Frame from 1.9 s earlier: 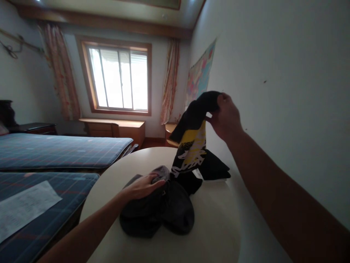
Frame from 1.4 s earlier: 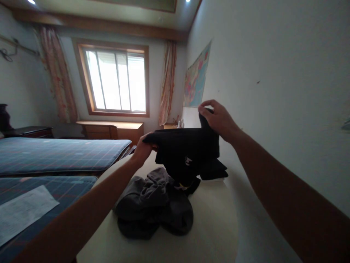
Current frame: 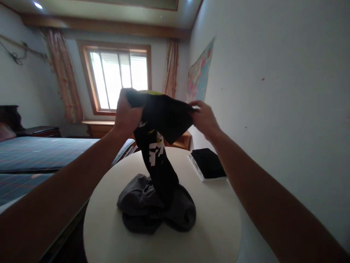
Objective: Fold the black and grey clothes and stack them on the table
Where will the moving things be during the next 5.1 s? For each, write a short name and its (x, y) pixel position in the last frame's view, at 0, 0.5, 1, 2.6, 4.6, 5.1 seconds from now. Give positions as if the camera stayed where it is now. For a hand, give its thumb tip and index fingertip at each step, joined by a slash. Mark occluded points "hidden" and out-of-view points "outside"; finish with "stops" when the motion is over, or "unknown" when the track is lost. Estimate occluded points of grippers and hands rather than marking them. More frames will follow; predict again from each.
black T-shirt with yellow and white print: (156, 135) (160, 187) (146, 207) stops
black T-shirt with grey logo: (208, 161) (208, 161) (201, 156) hidden (179, 187) (185, 148)
right hand: (184, 112)/(185, 108) (199, 164)/(201, 160) (209, 167)/(209, 165) (197, 155)/(198, 156) (215, 186)/(210, 186) (217, 116)/(222, 101)

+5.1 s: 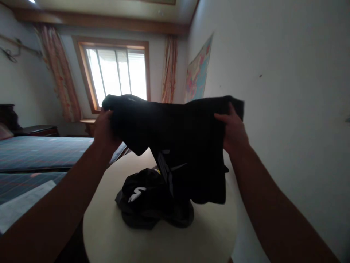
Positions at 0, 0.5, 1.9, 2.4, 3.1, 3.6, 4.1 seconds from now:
black T-shirt with grey logo: (178, 142) (156, 175) (164, 225) stops
black T-shirt with pink lettering: (211, 165) (211, 165) hidden (192, 165) (181, 189) (193, 150) (199, 150)
left hand: (119, 109)/(117, 104) (151, 124)/(153, 124) (161, 166)/(159, 165) (165, 142)/(165, 144) (176, 179)/(180, 170) (143, 124)/(145, 124) (133, 108)/(135, 110)
right hand: (214, 113)/(219, 98) (165, 152)/(161, 151) unknown

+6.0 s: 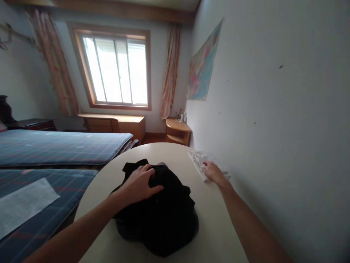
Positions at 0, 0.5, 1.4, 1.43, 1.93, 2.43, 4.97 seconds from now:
off-white shirt: (207, 164) (207, 163) (218, 177) (216, 179) (184, 174) (202, 179) hidden
left hand: (162, 185)/(158, 175) (157, 216)/(166, 194) (191, 150)/(188, 151) (186, 145)/(183, 146) (156, 132)/(155, 135) (176, 163)/(173, 159) unknown
right hand: (202, 168)/(201, 164) (209, 165)/(208, 166) (228, 120)/(226, 120) (227, 122)/(226, 121) (222, 161)/(222, 157) (234, 113)/(238, 114) (168, 162)/(163, 153)

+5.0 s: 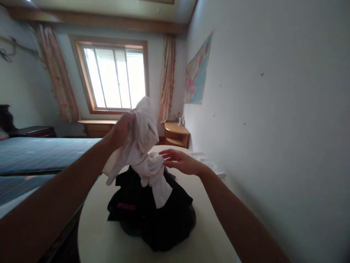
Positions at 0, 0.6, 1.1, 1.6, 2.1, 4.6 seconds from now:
off-white shirt: hidden (159, 182) (149, 187) (149, 187) (149, 187) hidden
white shirt: (211, 164) (203, 164) (208, 165) (231, 201) (195, 212) (142, 182)
right hand: (165, 161)/(161, 153) (203, 171)/(203, 171) (231, 154)/(230, 155) (270, 132)/(253, 130) (209, 217)/(211, 209) (173, 146)/(172, 150)

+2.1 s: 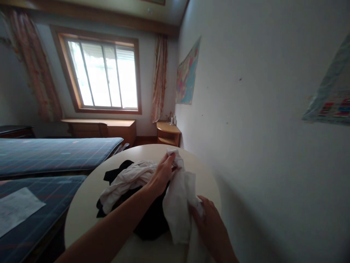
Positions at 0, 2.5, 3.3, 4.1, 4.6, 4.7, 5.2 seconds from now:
black T-shirt with pink lettering: (123, 201) (123, 201) (114, 175) (105, 156) (104, 153) stops
white shirt: (180, 201) (130, 174) (146, 192) (131, 156) (129, 148) (129, 148) (123, 147)
grey garment: hidden hidden hidden (119, 174) (121, 165) (114, 167) (114, 167)
right hand: (194, 205)/(196, 199) (161, 142)/(160, 146) (152, 241)/(159, 198) (140, 168)/(142, 157) unknown

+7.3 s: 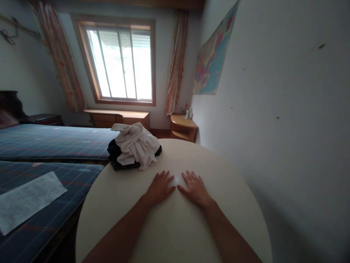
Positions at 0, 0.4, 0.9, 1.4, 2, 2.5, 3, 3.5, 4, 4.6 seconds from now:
off-white shirt: hidden hidden hidden hidden (157, 142) (155, 142) (130, 137) (126, 142) stops
white shirt: (137, 145) (137, 145) (139, 144) (145, 144) (169, 173) (166, 172) (171, 174) (174, 175) (176, 174) (186, 180)
left hand: (174, 188)/(173, 178) (156, 165)/(155, 156) (140, 159)/(135, 147) (151, 164)/(155, 159) (150, 161)/(154, 149) (147, 140)/(149, 136) (135, 136)/(135, 136) (141, 142)/(144, 133) (154, 147)/(154, 138) (162, 169)/(162, 170)

